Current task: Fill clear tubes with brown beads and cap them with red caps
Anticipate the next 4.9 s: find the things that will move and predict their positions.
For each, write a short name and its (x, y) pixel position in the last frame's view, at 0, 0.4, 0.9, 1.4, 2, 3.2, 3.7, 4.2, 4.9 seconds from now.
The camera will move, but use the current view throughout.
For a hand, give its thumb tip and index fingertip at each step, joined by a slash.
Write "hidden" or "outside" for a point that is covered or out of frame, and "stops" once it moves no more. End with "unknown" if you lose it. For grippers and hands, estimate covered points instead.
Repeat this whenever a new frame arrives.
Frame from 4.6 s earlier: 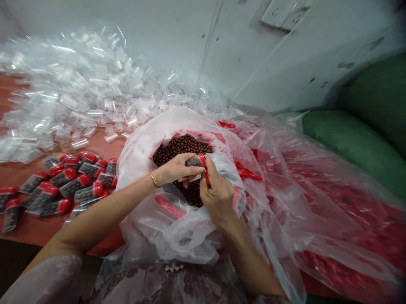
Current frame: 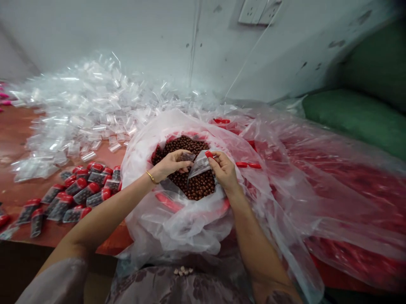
clear plastic tube: (186, 157) (188, 159) (187, 159) (185, 158) (190, 166) (85, 184) hidden hidden hidden
red cap: (209, 155) (200, 154) (205, 152) (192, 152) (197, 164) (90, 182) hidden hidden hidden
bunch of empty clear tubes: hidden hidden hidden hidden hidden (118, 120) (140, 121) (152, 116) (184, 127)
left hand: (195, 164)/(192, 155) (194, 166)/(194, 164) (195, 165)/(194, 162) (196, 164)/(190, 162) (200, 174)/(191, 173) (92, 184)/(85, 185) (132, 142)/(122, 120) (151, 125)/(148, 111) (173, 140)/(183, 135)
right hand: (209, 158)/(207, 155) (195, 162)/(194, 153) (194, 157)/(203, 160) (194, 155)/(187, 150) (203, 135)/(187, 142) (150, 125)/(151, 127) (161, 127)/(158, 108) (156, 122)/(155, 114) (186, 137)/(186, 118)

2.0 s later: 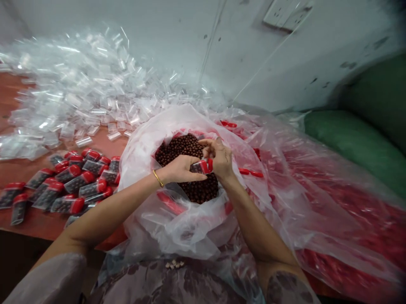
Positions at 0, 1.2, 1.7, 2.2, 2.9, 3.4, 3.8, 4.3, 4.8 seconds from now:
clear plastic tube: (197, 167) (79, 171) hidden hidden hidden hidden hidden hidden hidden
red cap: (206, 166) (85, 170) hidden hidden hidden hidden hidden hidden hidden
bunch of empty clear tubes: hidden (125, 106) (145, 111) (158, 108) (193, 125) (189, 149) (186, 150) (187, 145) (186, 144)
left hand: (208, 177)/(197, 175) (87, 172)/(79, 173) (133, 132)/(124, 107) (155, 117)/(154, 101) (181, 137)/(192, 133) (176, 154)/(188, 148) (176, 146)/(187, 142) (176, 166)/(181, 166) (178, 169)/(174, 169)
right hand: (219, 137)/(197, 141) (162, 118)/(162, 119) (165, 120)/(164, 99) (161, 114)/(161, 105) (193, 135)/(197, 115) (208, 136)/(205, 127) (205, 141)/(200, 137) (199, 159)/(195, 153) (248, 170)/(246, 166)

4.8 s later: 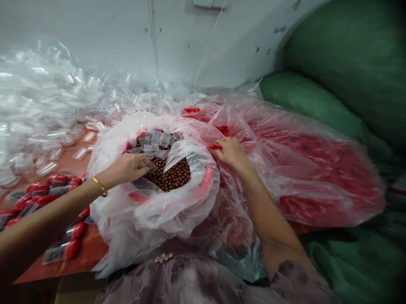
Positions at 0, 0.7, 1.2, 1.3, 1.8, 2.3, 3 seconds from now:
clear plastic tube: (149, 165) (157, 160) (163, 157) (161, 158) (154, 156) (161, 158) (156, 161)
red cap: (215, 147) (194, 142) (180, 153) (181, 151) (173, 147) (176, 146) (176, 152)
left hand: (147, 168)/(144, 169) (143, 170)/(143, 173) (162, 163)/(161, 160) (163, 165)/(160, 159) (160, 160)/(162, 159) (166, 163)/(168, 160) (163, 167)/(164, 164)
right hand: (216, 148)/(215, 145) (193, 145)/(190, 142) (181, 155)/(178, 153) (184, 152)/(179, 152) (175, 149)/(174, 147) (171, 152)/(172, 147) (163, 160)/(170, 158)

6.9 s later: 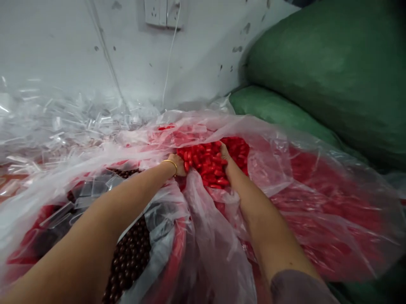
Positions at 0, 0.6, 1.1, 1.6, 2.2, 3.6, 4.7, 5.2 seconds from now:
bunch of red caps: (203, 160) (168, 163) (164, 165) (160, 168) stops
clear plastic tube: hidden hidden hidden (69, 248) (95, 229) (106, 212) (80, 273) (61, 281)
red cap: hidden hidden (155, 232) (135, 244) (116, 245) (128, 226) (84, 245) (92, 240)
left hand: (188, 173)/(185, 168) (155, 174)/(158, 173) (123, 227)/(124, 227) (41, 272)/(50, 271) (94, 240)/(86, 235) (106, 221)/(113, 212) outside/(99, 262) outside/(81, 276)

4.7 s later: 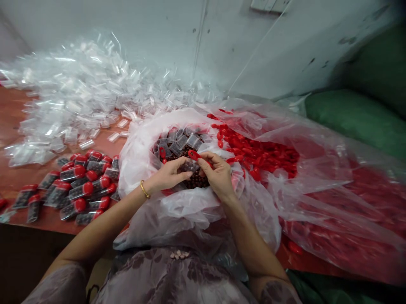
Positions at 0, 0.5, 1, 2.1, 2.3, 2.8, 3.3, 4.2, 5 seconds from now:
clear plastic tube: (189, 166) (186, 163) (180, 165) (187, 178) (184, 177) (86, 178) hidden hidden hidden
red cap: (193, 155) (193, 155) (189, 162) (195, 177) (194, 175) (95, 172) hidden hidden hidden
clear plastic tube: hidden hidden hidden hidden hidden hidden (182, 142) (178, 152) (191, 150)
red cap: (183, 164) (183, 164) (183, 164) (183, 164) (183, 164) (177, 166) (206, 150) (209, 150) (212, 147)
left hand: (196, 176)/(194, 168) (193, 169)/(189, 168) (193, 170)/(188, 168) (186, 185)/(186, 182) (188, 183)/(186, 181) (100, 174)/(91, 169) (178, 144)/(178, 146) (177, 163)/(170, 162) (198, 158)/(197, 152)
right hand: (198, 159)/(199, 157) (201, 164)/(194, 154) (196, 172)/(188, 161) (184, 153)/(172, 149) (191, 141)/(169, 143) (181, 167)/(176, 164) (204, 155)/(204, 155) (207, 157)/(206, 155) (212, 153)/(208, 153)

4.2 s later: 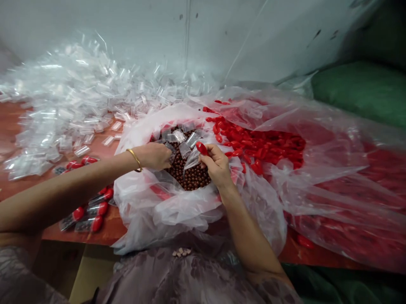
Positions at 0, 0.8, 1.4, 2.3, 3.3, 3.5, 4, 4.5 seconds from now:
clear plastic tube: (171, 152) (183, 149) (181, 158) (181, 172) (97, 180) hidden hidden hidden
red cap: (201, 148) (204, 144) (190, 149) (190, 167) (104, 171) hidden hidden hidden
red cap: (154, 155) (154, 155) (154, 155) (154, 155) (154, 155) (156, 157) (207, 143) (210, 144)
left hand: (171, 163)/(164, 163) (190, 157)/(190, 150) (190, 167)/(187, 159) (185, 181)/(183, 176) (107, 180)/(100, 183) (115, 170)/(113, 163) (180, 158)/(182, 151) (180, 159)/(179, 157)
right hand: (200, 154)/(200, 153) (205, 151)/(201, 150) (196, 158)/(187, 144) (196, 165)/(185, 163) (164, 167)/(165, 164) (159, 165)/(162, 163) (209, 157)/(206, 154) (211, 156)/(207, 154)

